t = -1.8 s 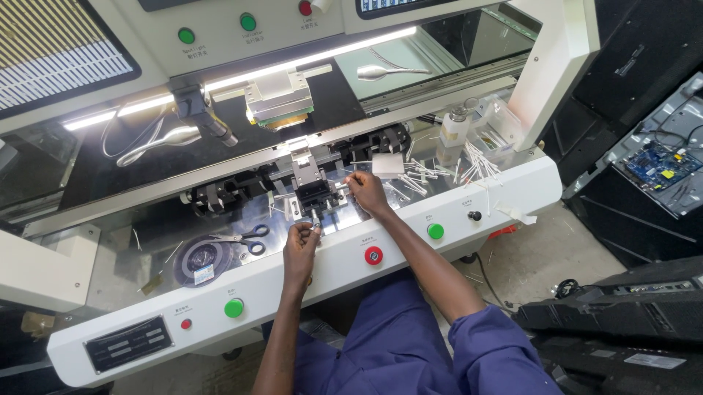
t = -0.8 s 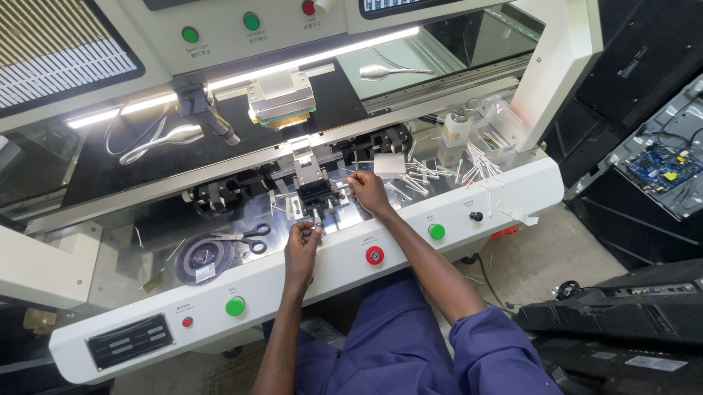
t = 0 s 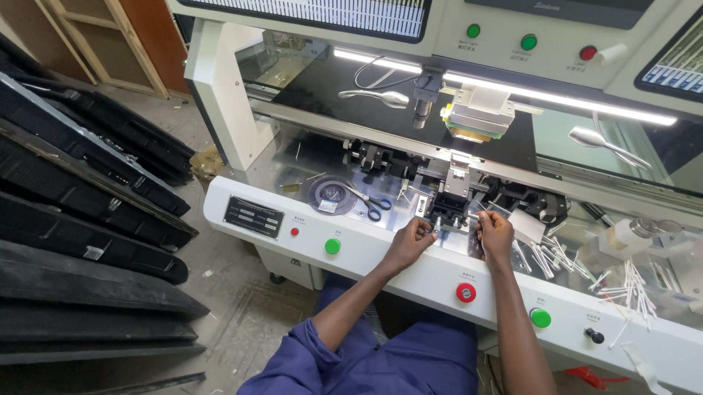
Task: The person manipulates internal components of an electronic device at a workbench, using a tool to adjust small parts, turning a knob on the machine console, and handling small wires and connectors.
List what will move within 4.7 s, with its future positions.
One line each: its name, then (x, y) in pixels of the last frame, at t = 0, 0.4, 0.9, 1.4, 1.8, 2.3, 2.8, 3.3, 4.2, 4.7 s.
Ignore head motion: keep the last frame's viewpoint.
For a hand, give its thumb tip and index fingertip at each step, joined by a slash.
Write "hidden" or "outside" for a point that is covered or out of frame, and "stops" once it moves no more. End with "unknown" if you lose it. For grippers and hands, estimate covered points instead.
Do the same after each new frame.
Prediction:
short silver micrometer knob: (478, 217) (476, 217) (478, 217) (487, 214) (492, 210) (485, 211) (480, 216) (456, 218) stops
left hand: (438, 237)/(430, 231) (437, 236)/(430, 230) (438, 237)/(430, 230) (438, 235)/(432, 228) (398, 262)/(398, 257) (400, 262)/(395, 258) (395, 268)/(391, 261) (385, 281)/(383, 275) (379, 294)/(372, 289) (377, 293)/(370, 287)
right hand: (482, 214)/(475, 215) (482, 212)/(475, 215) (483, 213)/(476, 215) (490, 212)/(482, 213) (489, 208)/(480, 211) (487, 206)/(477, 210) (488, 215)/(480, 215) (513, 175)/(502, 175) (508, 155)/(498, 159) (504, 155)/(494, 158)

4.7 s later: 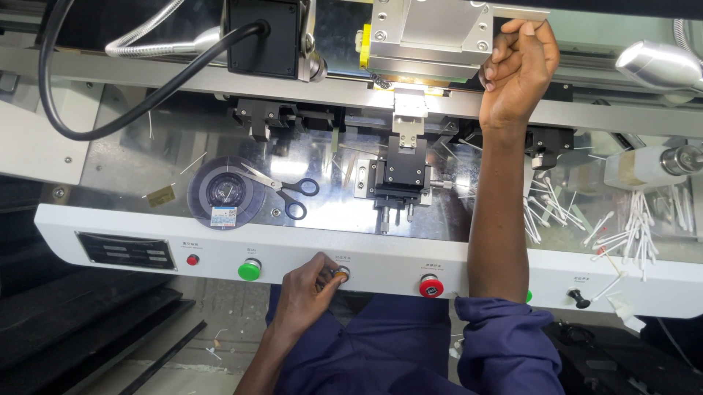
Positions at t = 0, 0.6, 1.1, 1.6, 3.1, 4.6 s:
right hand: (527, 28)/(506, 34) (531, 26)/(500, 37) (529, 28)/(497, 39) (536, 32)/(497, 39) (529, 35)/(494, 41) (528, 34)/(492, 41)

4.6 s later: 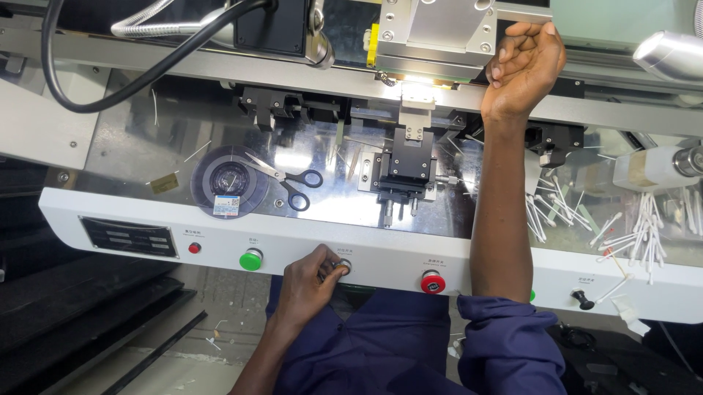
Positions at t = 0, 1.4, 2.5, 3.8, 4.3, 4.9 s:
short silver micrometer knob: (450, 180) (450, 180) hidden (475, 74) stops
left hand: (347, 269)/(335, 267) (347, 267)/(337, 265) (351, 241)/(342, 238) (357, 222)/(354, 225) stops
right hand: (549, 30)/(510, 36) (553, 28)/(509, 33) (572, 10)/(531, 22) (476, 62)/(469, 74) stops

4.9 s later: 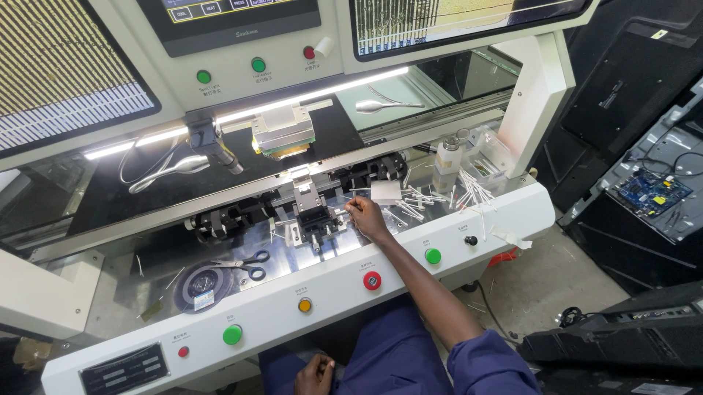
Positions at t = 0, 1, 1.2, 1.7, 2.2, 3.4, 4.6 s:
short silver micrometer knob: (346, 210) (338, 214) (338, 213) (338, 214) (346, 210) (345, 212) (332, 216)

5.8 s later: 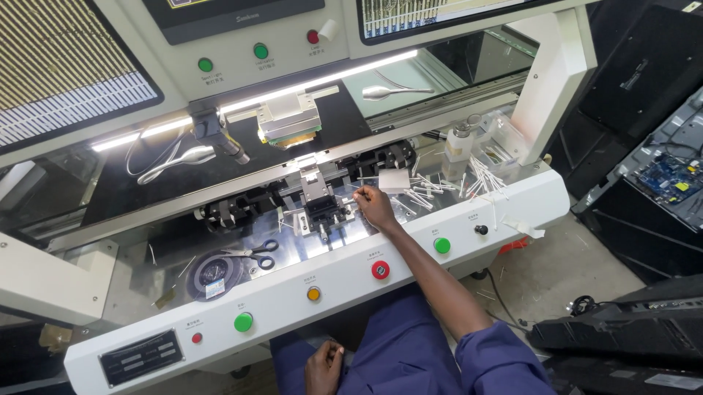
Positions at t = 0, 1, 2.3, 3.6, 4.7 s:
left hand: (341, 348)/(341, 352) (341, 348)/(341, 352) (342, 346)/(342, 348) (322, 308)/(324, 309) (277, 330)/(253, 313)
right hand: (354, 195)/(353, 201) (353, 195)/(353, 200) (350, 194)/(348, 197) (361, 197)/(356, 199) (302, 58)/(304, 65)

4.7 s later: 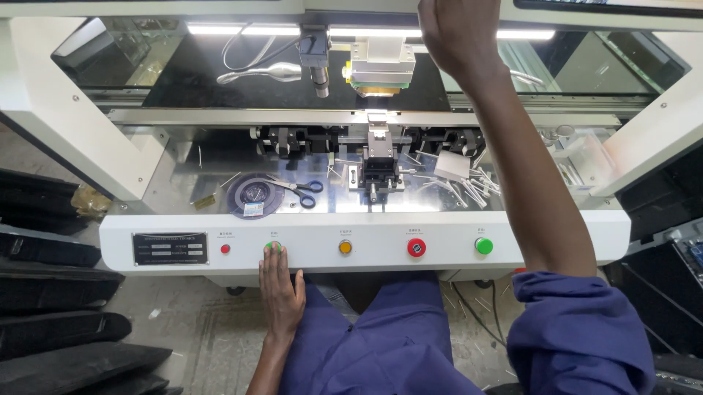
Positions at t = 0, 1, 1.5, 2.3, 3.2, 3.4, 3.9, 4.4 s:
left hand: (300, 271)/(284, 248) (303, 273)/(281, 247) (332, 299)/(334, 290) (360, 325)/(362, 320) (358, 325)/(358, 322) stops
right hand: outside/(436, 6) (456, 253)/(495, 228) (415, 310)/(411, 297) (363, 318)/(353, 307) (359, 317)/(350, 307) stops

